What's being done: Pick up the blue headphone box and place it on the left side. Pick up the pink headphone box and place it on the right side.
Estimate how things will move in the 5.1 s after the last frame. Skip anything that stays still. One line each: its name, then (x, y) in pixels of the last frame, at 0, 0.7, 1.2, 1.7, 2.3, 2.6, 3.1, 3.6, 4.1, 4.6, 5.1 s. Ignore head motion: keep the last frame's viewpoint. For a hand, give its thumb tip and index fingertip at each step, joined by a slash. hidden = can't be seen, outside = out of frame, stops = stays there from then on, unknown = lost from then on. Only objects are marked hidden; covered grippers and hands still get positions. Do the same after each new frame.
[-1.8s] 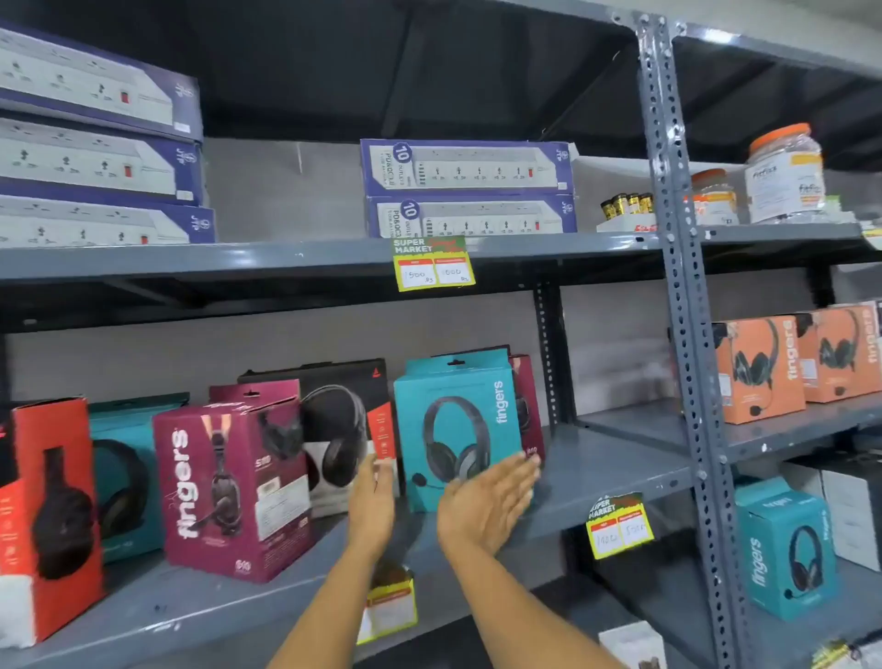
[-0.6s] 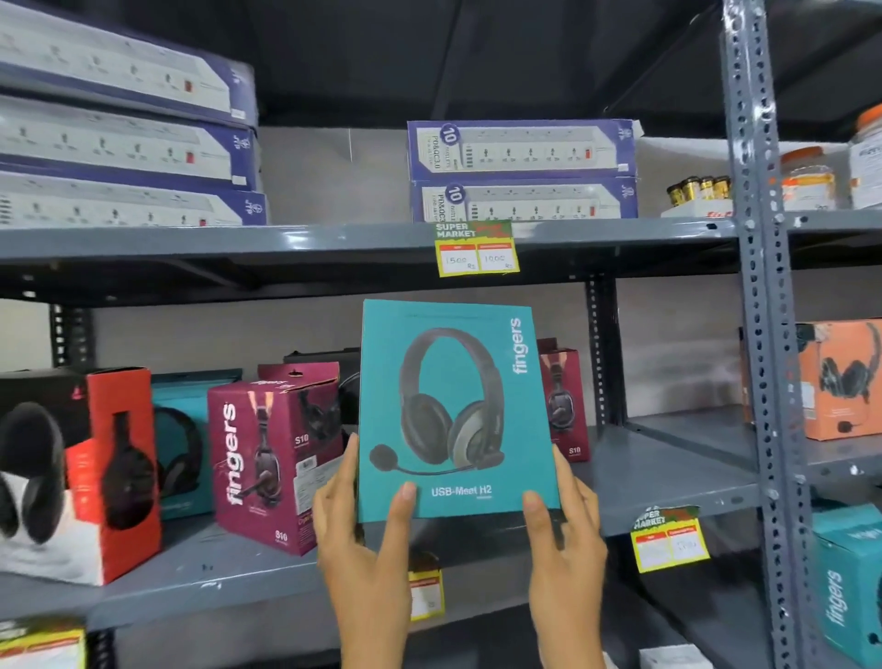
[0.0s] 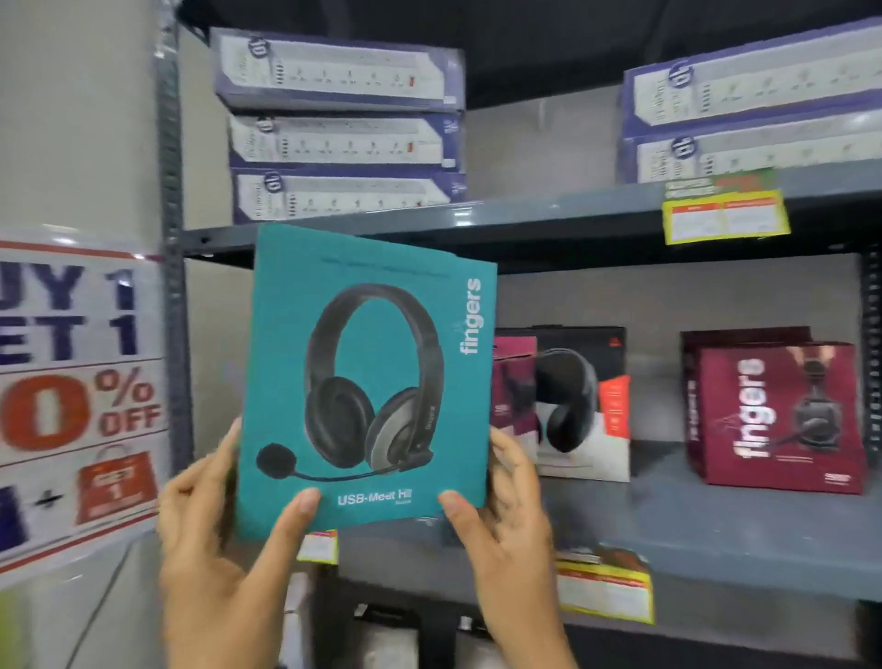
teal Fingers headphone box: (367, 383) (181, 423) (265, 412) stops
pink Fingers headphone box: (514, 393) (514, 393) (514, 393) (514, 393) (514, 393) (473, 420) (506, 358) (499, 405) (555, 398) (704, 435) (732, 433)
left hand: (311, 508)/(246, 425) (134, 498)/(94, 453) (220, 471)/(196, 432) (222, 468)/(216, 437) (386, 536)/(388, 513) (391, 529)/(395, 518) (386, 450)/(364, 411) (419, 453)/(418, 414) (493, 446)/(484, 400) (679, 486)/(642, 420) (712, 483)/(676, 424)
right hand: (441, 500)/(477, 435) (230, 484)/(244, 455) (303, 452)/(324, 431) (309, 458)/(325, 440) (421, 465)/(468, 446) (430, 463)/(484, 455) (495, 402)/(527, 383) (535, 435)/(562, 411) (597, 428)/(633, 399) (767, 469)/(809, 441) (813, 480)/outside

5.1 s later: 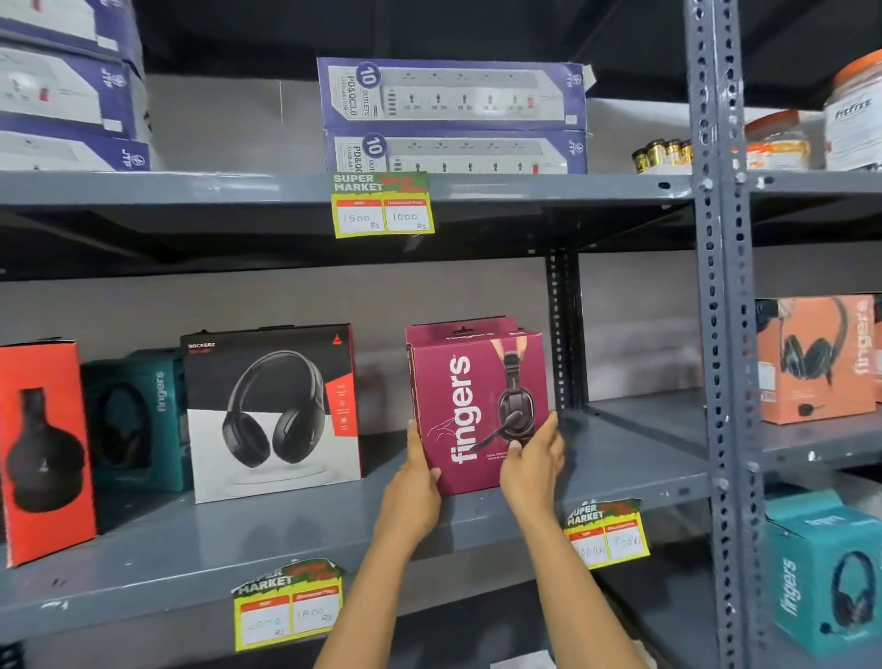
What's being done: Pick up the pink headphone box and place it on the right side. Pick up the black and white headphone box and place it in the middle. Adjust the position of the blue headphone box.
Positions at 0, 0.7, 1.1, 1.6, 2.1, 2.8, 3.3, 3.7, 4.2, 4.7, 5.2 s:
pink Fingers headphone box: (480, 410) (499, 406) stops
black and white Rockerz headphone box: (41, 451) (41, 451) (41, 451) (41, 451) (52, 432) (71, 437) (84, 437) (215, 435) (267, 427) (269, 429) (292, 428)
left hand: (437, 464)/(409, 413) (384, 477)/(368, 433) outside/(13, 556) outside outside outside outside (82, 502)/(95, 458) (163, 487)/(170, 446) (166, 489)/(171, 450) outside
right hand: (514, 444)/(559, 414) (480, 443)/(530, 404) (5, 559)/(110, 473) outside/(107, 458) outside/(90, 450) (151, 484)/(176, 433) (156, 485)/(188, 435) (275, 481)/(286, 427) (333, 472)/(354, 426) (337, 473)/(369, 425) (23, 498)/(25, 466)

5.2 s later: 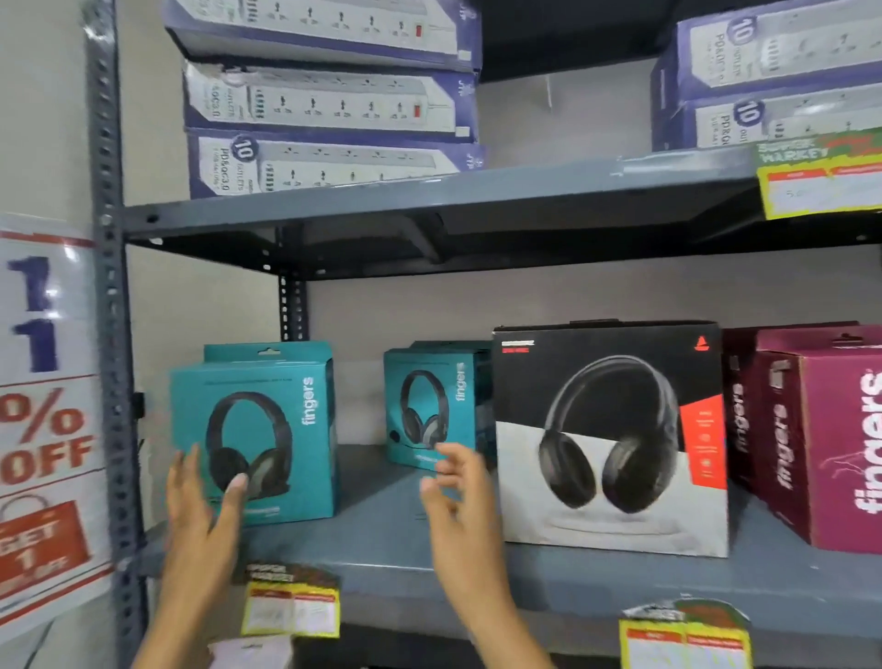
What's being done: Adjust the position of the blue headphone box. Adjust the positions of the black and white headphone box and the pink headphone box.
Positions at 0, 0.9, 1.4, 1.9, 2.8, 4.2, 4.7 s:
teal Fingers headphone box: (254, 437) (366, 431) (391, 421) (339, 437) (329, 445) (299, 441) (299, 441)
black and white Rockerz headphone box: (611, 439) (611, 439) (611, 439) (611, 439) (611, 439) (568, 434) (569, 437)
left hand: (246, 476)/(206, 444) (319, 426)/(346, 445) (338, 418)/(364, 433) (270, 441)/(297, 457) (250, 447)/(280, 459) (491, 438)/(506, 458) (470, 427)/(507, 450)
right hand: (427, 476)/(432, 447) (434, 427)/(475, 433) (447, 413)/(424, 423) (403, 431)/(375, 451) (399, 435)/(363, 459) (651, 433)/(639, 459) (673, 426)/(638, 448)

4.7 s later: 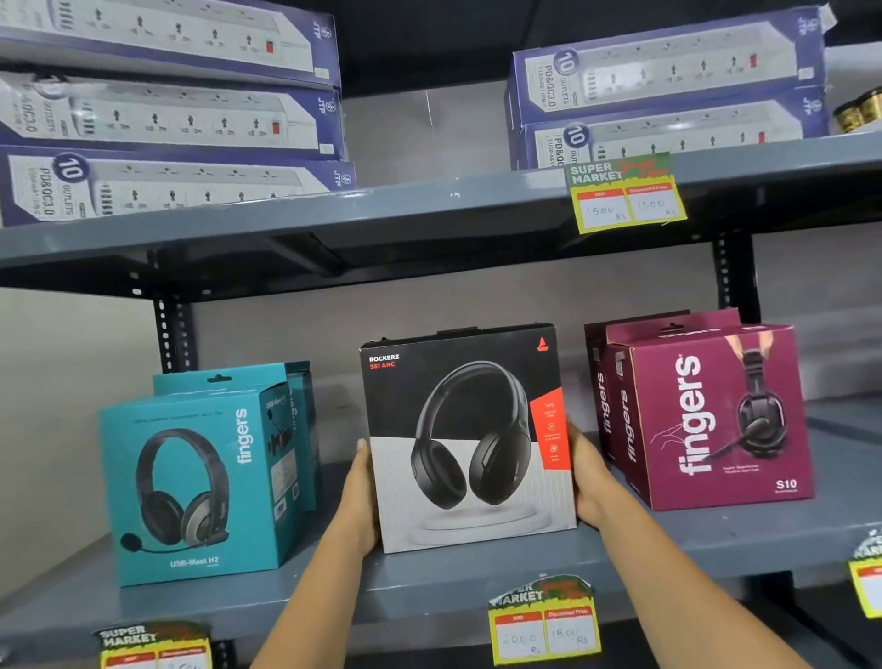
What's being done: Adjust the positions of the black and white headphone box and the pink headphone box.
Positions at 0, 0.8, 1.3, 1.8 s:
pink Fingers headphone box: (714, 415) (714, 415) (692, 419) (683, 421)
black and white Rockerz headphone box: (469, 437) (430, 440) stops
left hand: (374, 439)/(411, 458) (614, 442)/(565, 403) (638, 404)/(668, 429) (620, 408)/(655, 433)
right hand: (561, 415)/(531, 440) (779, 394)/(775, 370) (749, 390)/(714, 422) (736, 397)/(711, 421)

